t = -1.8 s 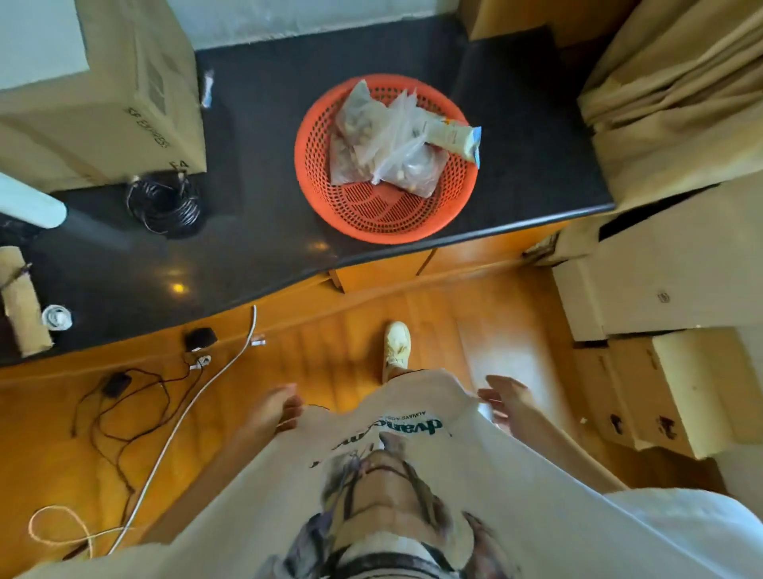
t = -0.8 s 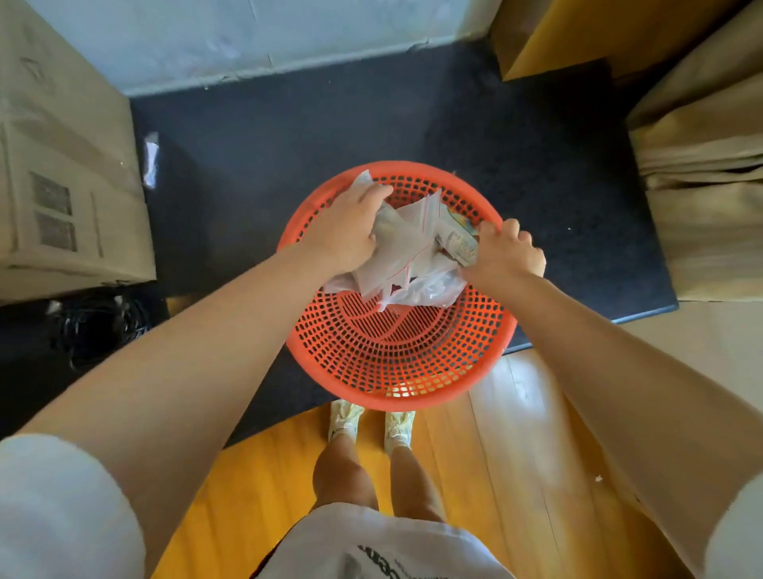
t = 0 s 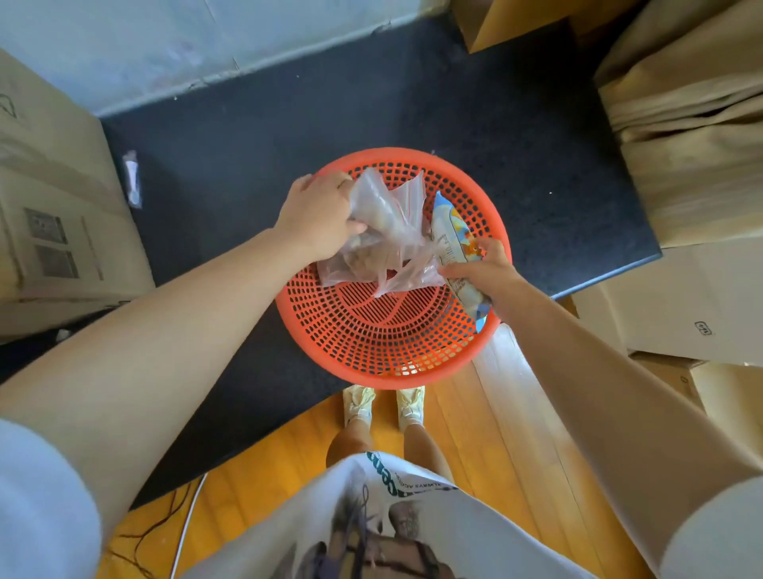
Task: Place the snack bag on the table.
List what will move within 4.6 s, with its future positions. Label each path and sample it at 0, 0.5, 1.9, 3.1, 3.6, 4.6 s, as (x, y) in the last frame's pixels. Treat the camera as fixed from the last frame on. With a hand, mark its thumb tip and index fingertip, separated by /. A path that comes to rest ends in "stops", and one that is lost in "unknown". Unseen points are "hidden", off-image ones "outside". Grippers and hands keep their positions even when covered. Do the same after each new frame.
long blue snack packet: (460, 260) (541, 385) outside outside outside outside
clear zip bag of seeds and nuts: (372, 212) (430, 293) outside outside outside outside
left hand: (365, 218)/(357, 182) (454, 305)/(461, 285) outside outside outside outside
right hand: (435, 264)/(470, 239) (541, 392)/(534, 371) outside outside outside outside

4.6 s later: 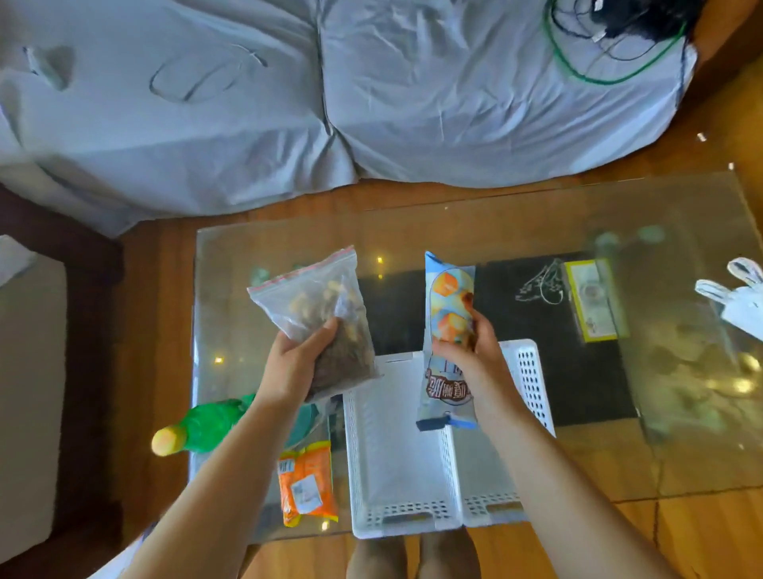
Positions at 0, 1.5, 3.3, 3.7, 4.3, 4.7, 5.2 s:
long blue snack packet: (448, 341) (384, 310) hidden hidden hidden hidden hidden
left hand: (334, 323)/(331, 318) (332, 371)/(338, 357) outside outside unknown
right hand: (429, 343)/(452, 308) (428, 374)/(426, 360) outside outside outside outside unknown

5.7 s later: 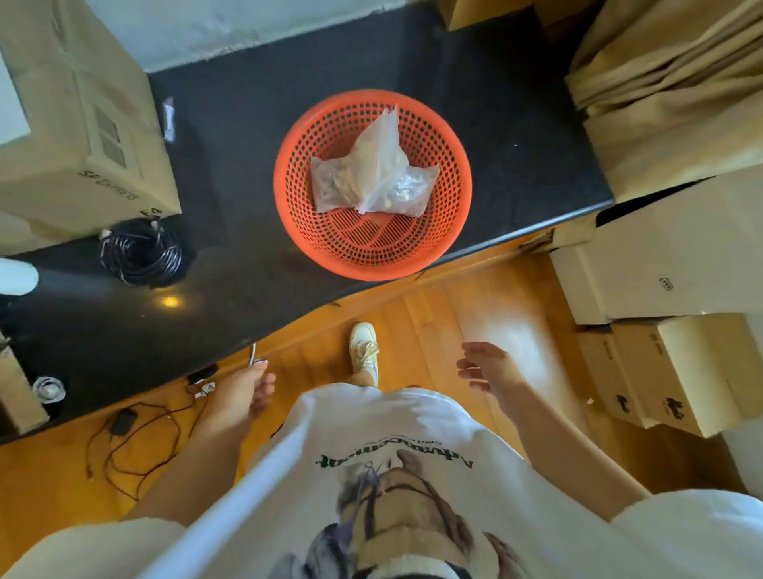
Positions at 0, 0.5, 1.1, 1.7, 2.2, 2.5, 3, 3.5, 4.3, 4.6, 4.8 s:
clear zip bag of seeds and nuts: (331, 184) (331, 184) (331, 192) (342, 182) (431, 233) (520, 385) outside outside outside outside outside
clear zip bag of seeds and nuts: (409, 190) (409, 190) (402, 194) (452, 188) (559, 381) outside outside outside outside outside outside
left hand: (267, 361)/(272, 361) (334, 186)/(335, 169) (341, 193)/(342, 152) (356, 195)/(348, 171) (451, 249)/(451, 228) (526, 437)/(547, 394) outside outside outside outside outside
right hand: (465, 355)/(458, 348) (425, 220)/(429, 200) (413, 202)/(408, 147) (433, 210)/(440, 189) (510, 368)/(552, 366) outside outside outside outside outside outside

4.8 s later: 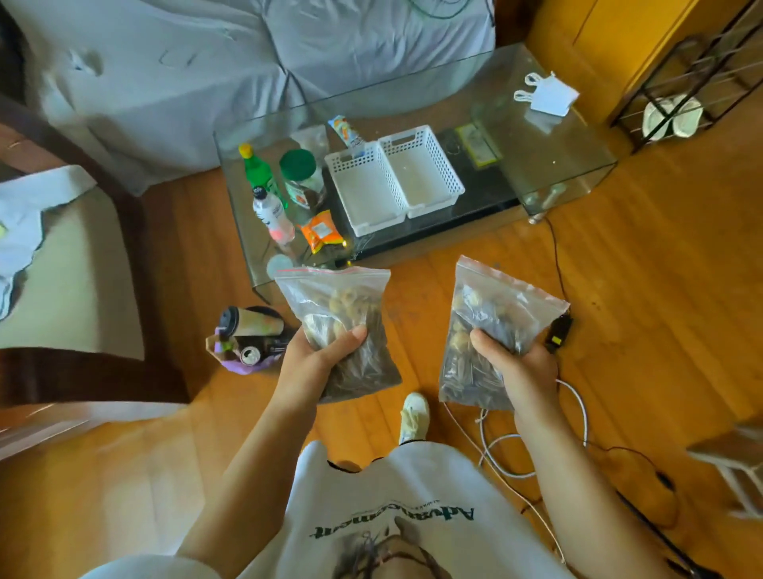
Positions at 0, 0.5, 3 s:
clear zip bag of seeds and nuts: (341, 333) (358, 198) (385, 106)
clear zip bag of seeds and nuts: (495, 335) (487, 174) (420, 100)
left hand: (364, 335)/(356, 317) (374, 190)/(365, 192) (381, 93)/(374, 106)
right hand: (470, 332)/(488, 310) (470, 173)/(481, 164) (419, 88)/(425, 83)

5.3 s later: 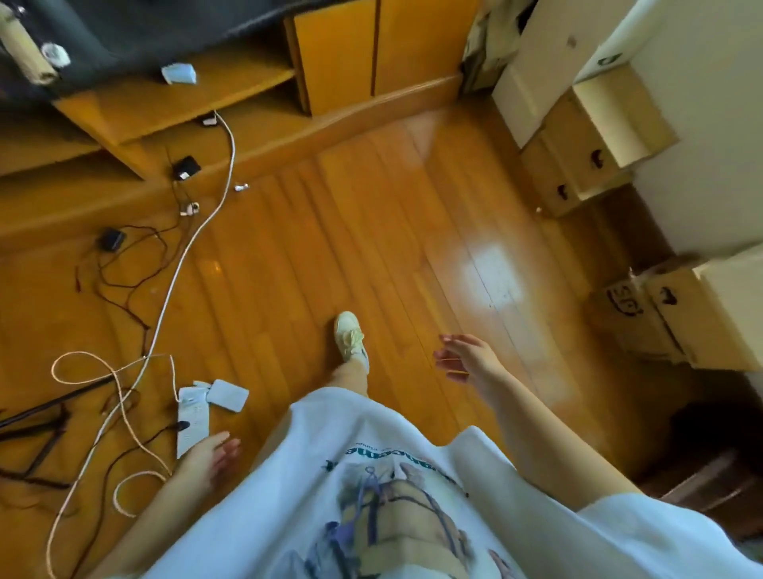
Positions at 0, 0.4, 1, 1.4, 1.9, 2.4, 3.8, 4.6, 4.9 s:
clear zip bag of peanuts: hidden hidden outside outside outside outside outside (319, 32) (255, 192)
clear zip bag of peanuts: hidden hidden outside outside outside outside outside (233, 129) (86, 326)
right hand: (445, 339)/(438, 339) (467, 296)/(464, 293) (420, 87)/(417, 72) outside outside outside outside (223, 102)/(240, 116) (80, 293)/(103, 320)

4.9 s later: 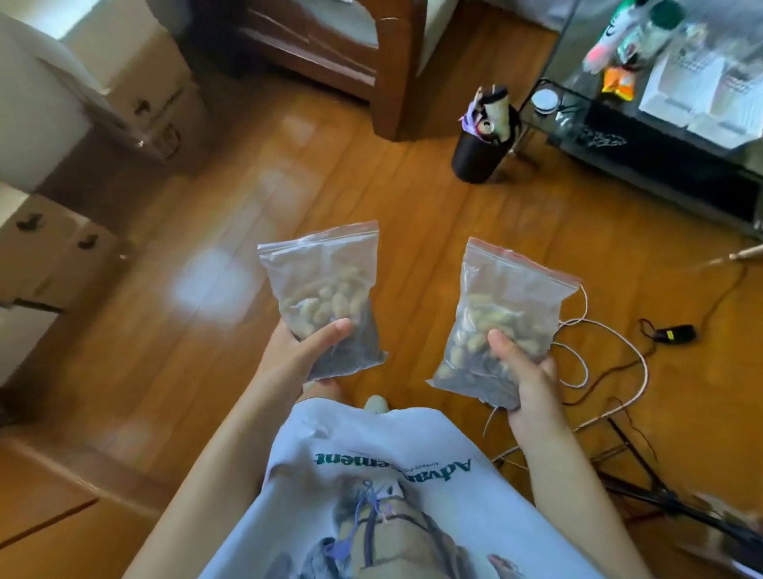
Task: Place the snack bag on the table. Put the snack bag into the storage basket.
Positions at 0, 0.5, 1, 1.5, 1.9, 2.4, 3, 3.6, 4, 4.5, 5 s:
clear zip bag of peanuts: (325, 301) (533, 143) (743, 43) outside outside outside outside stops
clear zip bag of peanuts: (503, 325) (663, 227) outside outside outside outside outside outside outside outside (760, 94)
left hand: (350, 326)/(343, 310) (542, 168)/(525, 172) (744, 67)/(714, 84) outside outside outside outside/(750, 76) (756, 73)/(761, 74) (757, 77)/(757, 75) (761, 73)/(749, 74) (750, 79)/(760, 70)
right hand: (490, 340)/(492, 326) (656, 225)/(657, 231) outside outside outside outside outside outside outside outside (759, 96)/(759, 97)

